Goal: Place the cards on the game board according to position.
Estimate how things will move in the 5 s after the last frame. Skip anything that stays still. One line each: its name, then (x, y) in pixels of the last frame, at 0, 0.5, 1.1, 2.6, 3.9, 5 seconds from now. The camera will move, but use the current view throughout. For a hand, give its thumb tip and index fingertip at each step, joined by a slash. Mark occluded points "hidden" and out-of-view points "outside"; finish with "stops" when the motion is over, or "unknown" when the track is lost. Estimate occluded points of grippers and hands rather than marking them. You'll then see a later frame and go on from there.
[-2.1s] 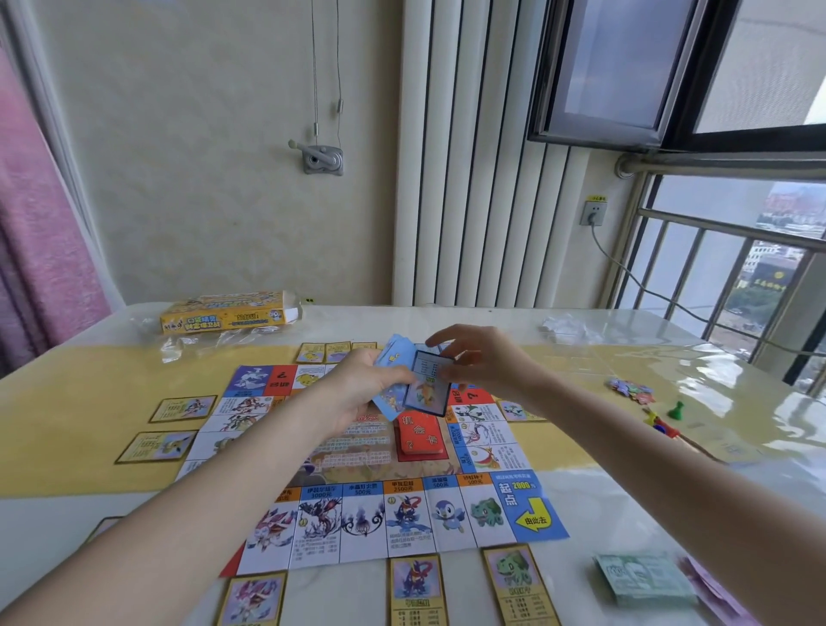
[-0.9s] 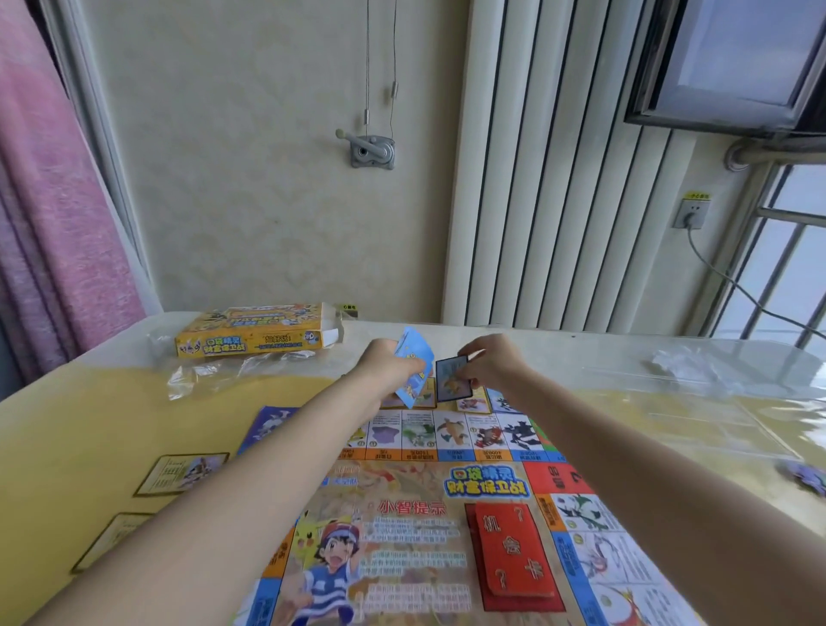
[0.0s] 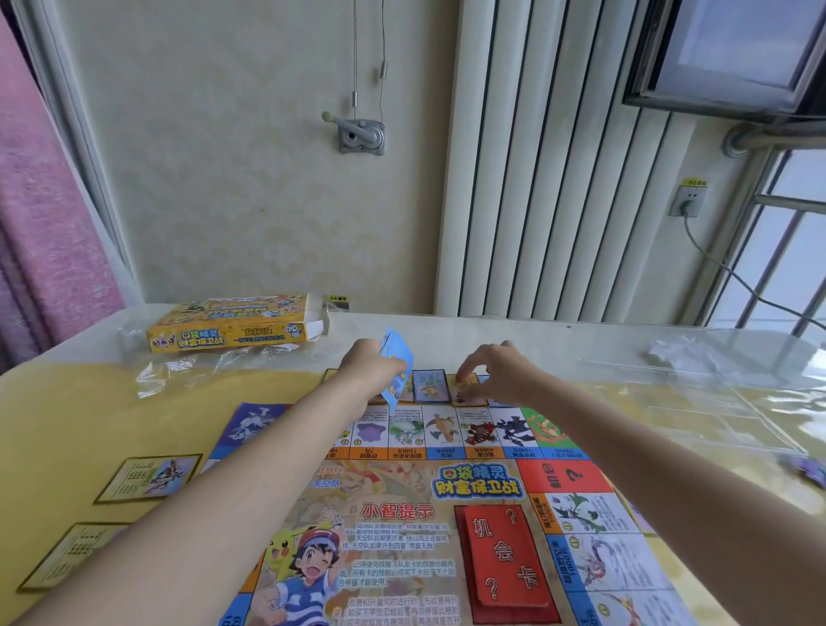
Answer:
stack of blue cards: (396, 368) (443, 401) (466, 445) outside (482, 580) outside
blue card with penguin: hidden hidden (532, 471) outside stops
left hand: (398, 364)/(395, 365) (454, 383)/(464, 398) (509, 467)/(495, 445) outside (533, 591)/(531, 572) outside
right hand: (456, 391)/(454, 375) (474, 408)/(485, 406) (601, 447)/(578, 435) outside (634, 609)/(593, 534) outside

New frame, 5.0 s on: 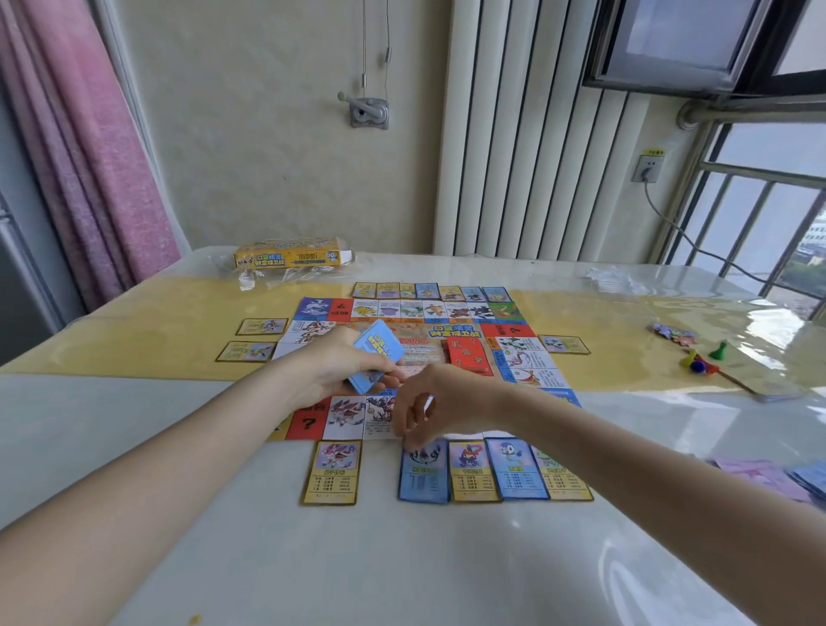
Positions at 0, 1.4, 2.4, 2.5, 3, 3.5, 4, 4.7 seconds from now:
stack of blue cards: (376, 355) (401, 351) (391, 324) (413, 321) (490, 318) (502, 328) (493, 320) (460, 316)
blue card with pale creature: hidden (437, 343) (515, 302) (534, 300) (595, 344) (573, 360) stops
left hand: (399, 368)/(395, 363) (425, 343)/(433, 347) (405, 318)/(407, 321) (432, 315)/(434, 317) (497, 312)/(500, 315) (514, 325)/(511, 325) (518, 316)/(510, 317) (484, 312)/(489, 310)
right hand: (408, 445)/(396, 435) (476, 300)/(456, 317) (507, 285)/(495, 277) (529, 288)/(513, 276) (579, 334)/(567, 327) (558, 350)/(554, 344) (516, 311)/(509, 299) (514, 287)/(521, 295)

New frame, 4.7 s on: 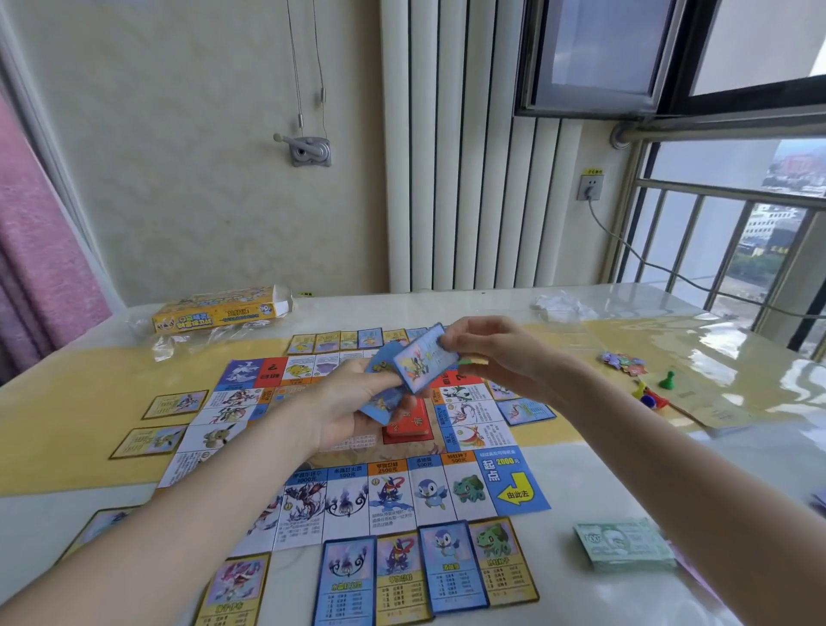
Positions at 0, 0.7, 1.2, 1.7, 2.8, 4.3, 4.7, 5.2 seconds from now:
stack of blue cards: (385, 382) (358, 339) (245, 361) (148, 364) (154, 356) (269, 368) (303, 376) (300, 364)
blue card with colorful creature: (426, 358) (404, 360) (279, 350) (154, 381) (128, 407) (91, 427) stops
blue card with purple picture: hidden hidden hidden hidden hidden (305, 365) (329, 354) (333, 370)
left hand: (411, 375)/(415, 373) (382, 348)/(380, 353) (274, 359)/(272, 363) (175, 383)/(164, 381) (167, 366)/(174, 376) (280, 346)/(298, 364) (329, 339)/(348, 363) (326, 371)/(334, 362)
right hand: (439, 346)/(448, 354) (422, 370)/(422, 358) (308, 352)/(311, 328) (221, 380)/(219, 368) (198, 394)/(193, 389) (333, 351)/(320, 347) (353, 326)/(346, 344) (350, 329)/(353, 351)

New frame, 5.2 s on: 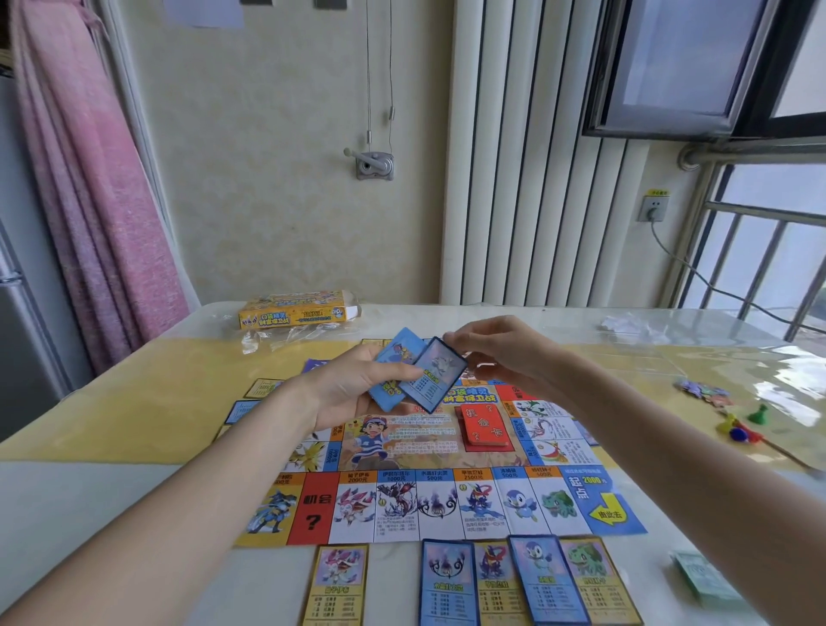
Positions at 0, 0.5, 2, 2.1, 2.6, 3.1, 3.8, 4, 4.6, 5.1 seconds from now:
stack of blue cards: (396, 367) (312, 330) (330, 361) (328, 364) (363, 358) (346, 346) (214, 416) (224, 412) (303, 389) (399, 385)
blue card with purple picture: (432, 374) (348, 335) hidden hidden (284, 370) stops
blue card with yellow bird: hidden hidden hidden (375, 356) (400, 344) (386, 378) (234, 455) (230, 467) stops
left hand: (421, 375)/(426, 367) (339, 336)/(336, 331) (328, 331)/(352, 348) (329, 336)/(347, 354) (390, 356)/(388, 354) (366, 365)/(363, 354) (225, 429)/(225, 430) (233, 425)/(234, 427) (323, 354)/(338, 382) (406, 371)/(424, 384)
right hand: (443, 337)/(446, 357) (362, 333)/(363, 331) (354, 348)/(347, 332) (388, 348)/(378, 332) (414, 335)/(417, 349) (395, 364)/(394, 360) (238, 441)/(260, 417) (242, 442)/(269, 427) (320, 380)/(341, 395) (482, 340)/(482, 342)

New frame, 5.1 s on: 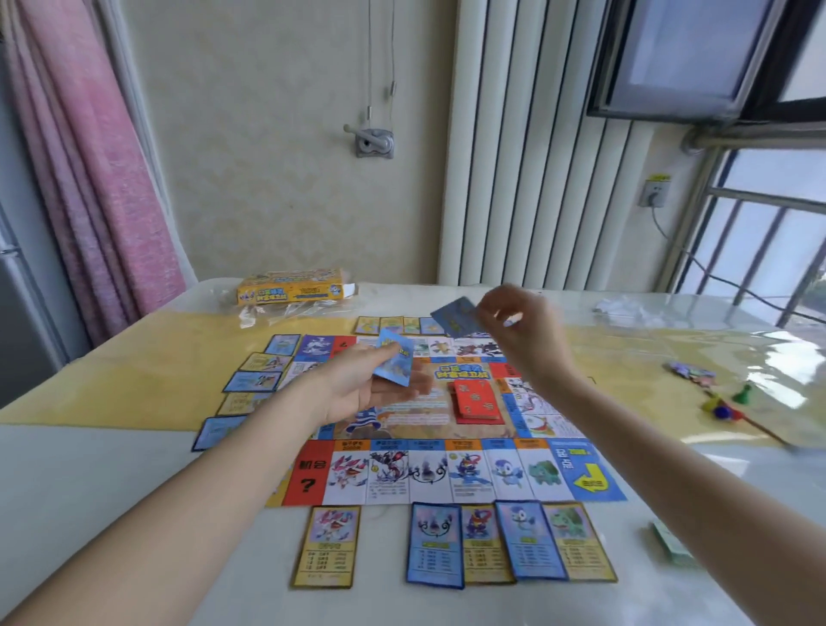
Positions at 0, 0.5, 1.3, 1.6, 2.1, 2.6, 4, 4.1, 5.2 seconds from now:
stack of blue cards: (395, 358) (418, 339) (520, 345) (529, 349) (521, 367) (507, 359) hidden hidden hidden
blue card with crescent creature: (458, 318) (446, 362) (553, 374) (627, 372) (615, 434) stops
blue card with dark red bird: hidden hidden hidden hidden hidden hidden (505, 383) (503, 382) (382, 522)
left hand: (402, 344)/(420, 358) (434, 360)/(432, 353) (541, 373)/(544, 365) (541, 352)/(550, 366) (531, 358)/(542, 381) (515, 352)/(530, 372) (496, 389)/(503, 378) (495, 389)/(501, 378) (345, 543)/(335, 524)
right hand: (478, 315)/(477, 316) (497, 326)/(487, 325) (566, 380)/(572, 379) (624, 360)/(611, 349) (594, 427)/(589, 415) (598, 419)/(579, 402) (527, 345)/(514, 344) (523, 347)/(508, 350) (383, 499)/(385, 483)

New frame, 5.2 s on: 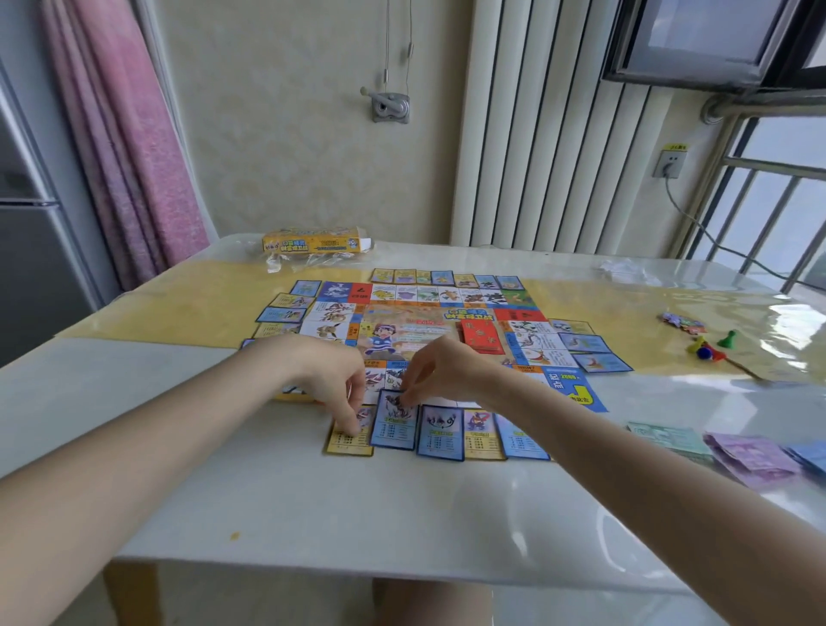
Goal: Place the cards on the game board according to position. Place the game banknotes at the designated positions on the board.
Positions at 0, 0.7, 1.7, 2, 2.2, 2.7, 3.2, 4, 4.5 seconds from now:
blue card with dark red bird: (395, 419) (395, 429) hidden hidden hidden hidden (401, 440) stops
yellow pawn: (698, 343) (698, 343) (698, 343) (698, 343) (698, 343) (668, 334) (631, 323) (565, 368) (559, 375)
red pawn: (716, 354) (716, 354) (716, 354) (716, 354) (716, 354) (715, 353) (671, 356) (596, 362) (579, 374)
left hand: (365, 429)/(356, 416) (421, 425)/(413, 412) (688, 381)/(675, 385) (680, 363)/(680, 368) (674, 354)/(675, 361) (667, 352)/(685, 359) (628, 326)/(624, 321) (564, 377)/(564, 374) (581, 344)/(583, 338)
right hand: (396, 400)/(397, 390) (444, 421)/(441, 407) (721, 372)/(704, 373) (727, 346)/(723, 320) (698, 349)/(685, 329) (713, 352)/(686, 348) (634, 333)/(619, 327) (575, 375)/(571, 366) (609, 343)/(602, 336)

